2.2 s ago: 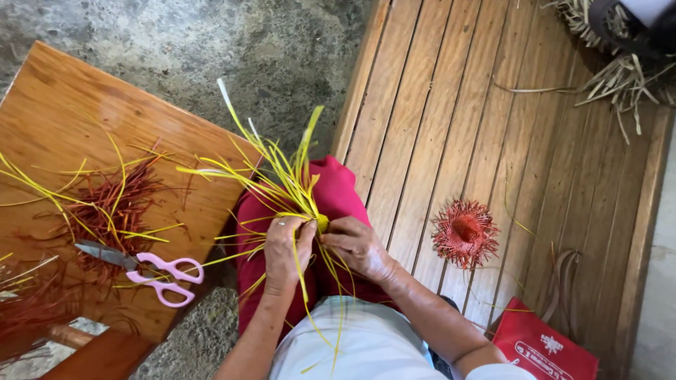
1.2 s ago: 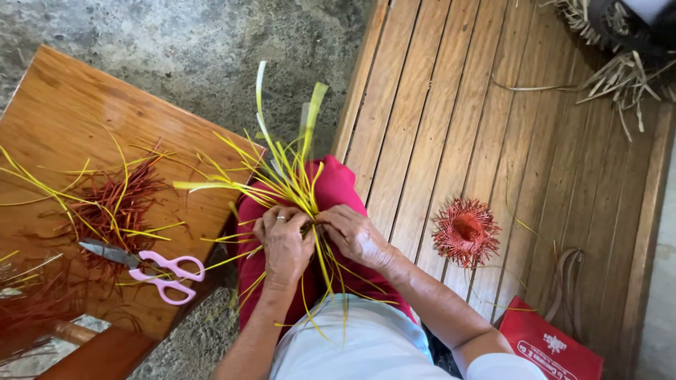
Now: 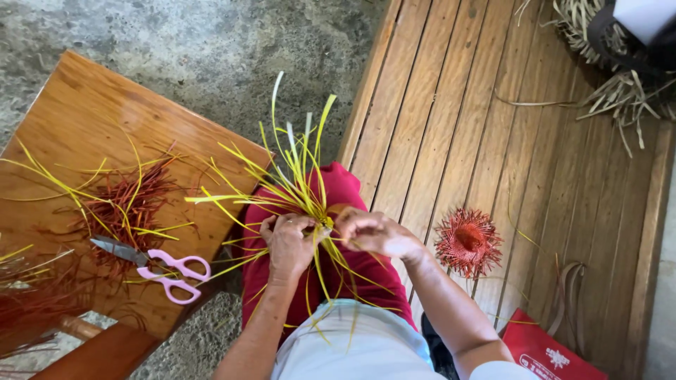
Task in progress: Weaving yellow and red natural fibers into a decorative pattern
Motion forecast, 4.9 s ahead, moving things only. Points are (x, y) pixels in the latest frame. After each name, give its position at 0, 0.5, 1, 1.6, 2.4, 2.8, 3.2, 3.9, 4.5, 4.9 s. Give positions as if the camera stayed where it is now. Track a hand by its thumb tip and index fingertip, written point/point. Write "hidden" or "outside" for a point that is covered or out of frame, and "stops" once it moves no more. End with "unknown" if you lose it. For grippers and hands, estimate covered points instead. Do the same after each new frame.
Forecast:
right hand: (348, 245)/(344, 246) (331, 229)/(320, 222) (328, 233)/(322, 221) (331, 239)/(320, 234) (336, 246)/(325, 241) (323, 232)/(317, 224) (320, 231)/(319, 227) (332, 234)/(322, 227) (337, 221)/(331, 216) (334, 222)/(333, 216)

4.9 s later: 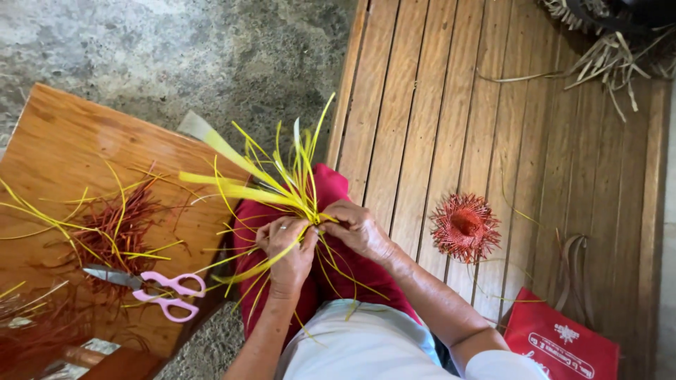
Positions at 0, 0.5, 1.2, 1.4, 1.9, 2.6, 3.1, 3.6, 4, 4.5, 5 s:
yellow fiber weaving with loose strands: (315, 218) (312, 222) (312, 225) (310, 227) stops
left hand: (314, 231)/(309, 225) (311, 227)/(303, 226) (311, 234)/(302, 229) (309, 232)/(302, 228) (306, 242)/(304, 238) (305, 242)/(305, 236) (305, 245)/(302, 240) (300, 248)/(311, 235) (306, 242)/(302, 235) stops
right hand: (320, 226)/(318, 220) (328, 248)/(316, 239) (324, 234)/(319, 226) (322, 235)/(317, 228) (322, 237)/(317, 231) (317, 240)/(320, 226) (314, 245)/(316, 225) (318, 243)/(318, 226) (316, 243)/(316, 224) (316, 242)/(318, 225) (323, 243)/(316, 233)

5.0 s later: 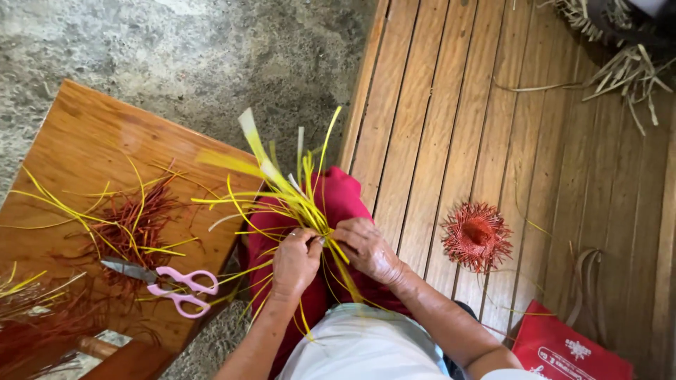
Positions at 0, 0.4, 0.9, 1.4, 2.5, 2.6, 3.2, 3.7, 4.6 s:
right hand: (336, 245)/(330, 234) (325, 235)/(326, 231) (338, 254)/(329, 244) (340, 255)/(331, 245) (330, 239)/(324, 236) (332, 235)/(329, 231) (335, 243)/(334, 240) (333, 252)/(327, 243) (341, 229)/(340, 231)

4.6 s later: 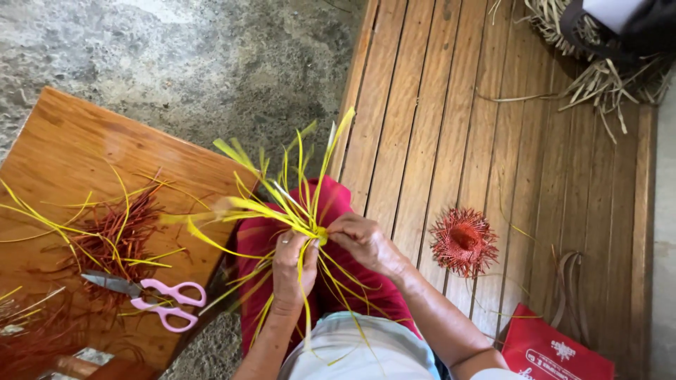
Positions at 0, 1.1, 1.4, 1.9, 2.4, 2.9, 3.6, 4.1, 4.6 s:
left hand: (316, 242)/(313, 236) (316, 236)/(309, 231) (316, 239)/(309, 238) (315, 239)/(308, 235) (316, 238)/(306, 235) (305, 227)/(308, 242) (314, 243)/(309, 237) stops
right hand: (331, 236)/(330, 238) (332, 247)/(319, 243) (320, 234)/(312, 227) (317, 232)/(308, 229) (323, 232)/(317, 231) (322, 237)/(315, 235) (314, 241)/(311, 237) (330, 254)/(320, 249) (330, 254)/(319, 249)

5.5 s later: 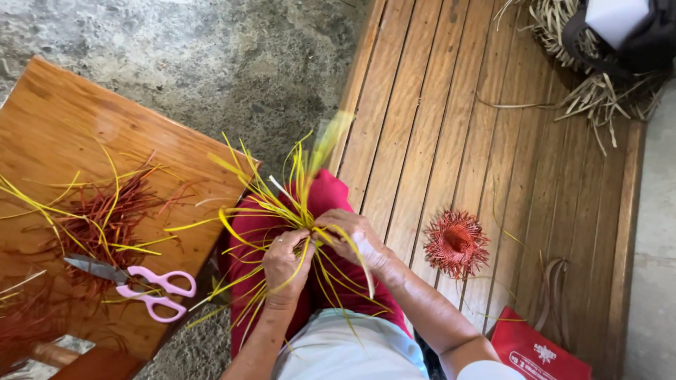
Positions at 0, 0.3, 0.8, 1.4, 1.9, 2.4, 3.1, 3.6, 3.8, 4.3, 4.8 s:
left hand: (314, 241)/(310, 235) (313, 240)/(308, 233) (312, 239)/(307, 231) (313, 240)/(308, 236) (313, 235)/(309, 228) (312, 231)/(305, 226) (308, 224)/(307, 228) (311, 239)/(307, 233) stops
right hand: (314, 233)/(313, 228) (319, 238)/(317, 234) (330, 258)/(318, 245) (320, 229)/(315, 225) (317, 236)/(315, 228) (329, 246)/(320, 243) (325, 235)/(314, 230) (321, 239)/(315, 230) (316, 241)/(309, 233) (314, 235)/(311, 228) (325, 250)/(314, 242)

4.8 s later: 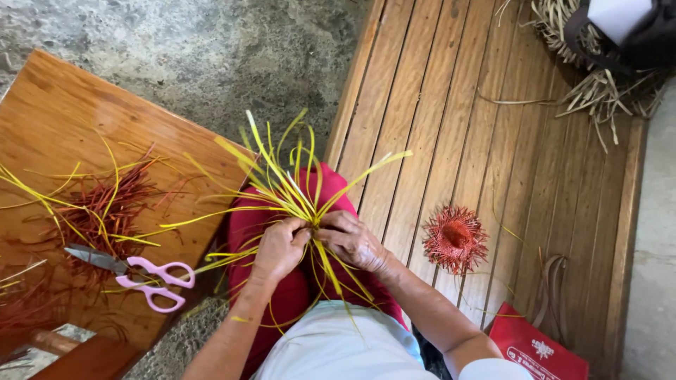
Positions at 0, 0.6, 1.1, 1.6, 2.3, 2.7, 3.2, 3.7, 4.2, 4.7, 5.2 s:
left hand: (308, 232)/(308, 227) (309, 229)/(308, 226) (311, 231)/(308, 227) (310, 230)/(308, 227) (311, 229)/(305, 223) (313, 233)/(311, 229) (313, 228)/(310, 221) (310, 230)/(309, 222) (309, 227)/(305, 219) (317, 226)/(316, 219) (322, 230)/(317, 223)
right hand: (325, 241)/(314, 234) (328, 244)/(316, 238) (322, 231)/(309, 222) (316, 228)/(313, 224) (325, 236)/(318, 228) (318, 226)/(310, 222) (319, 224)/(316, 220) (317, 223)/(310, 215) (318, 223)/(314, 216) (335, 223)/(330, 219) (331, 224)/(325, 216)

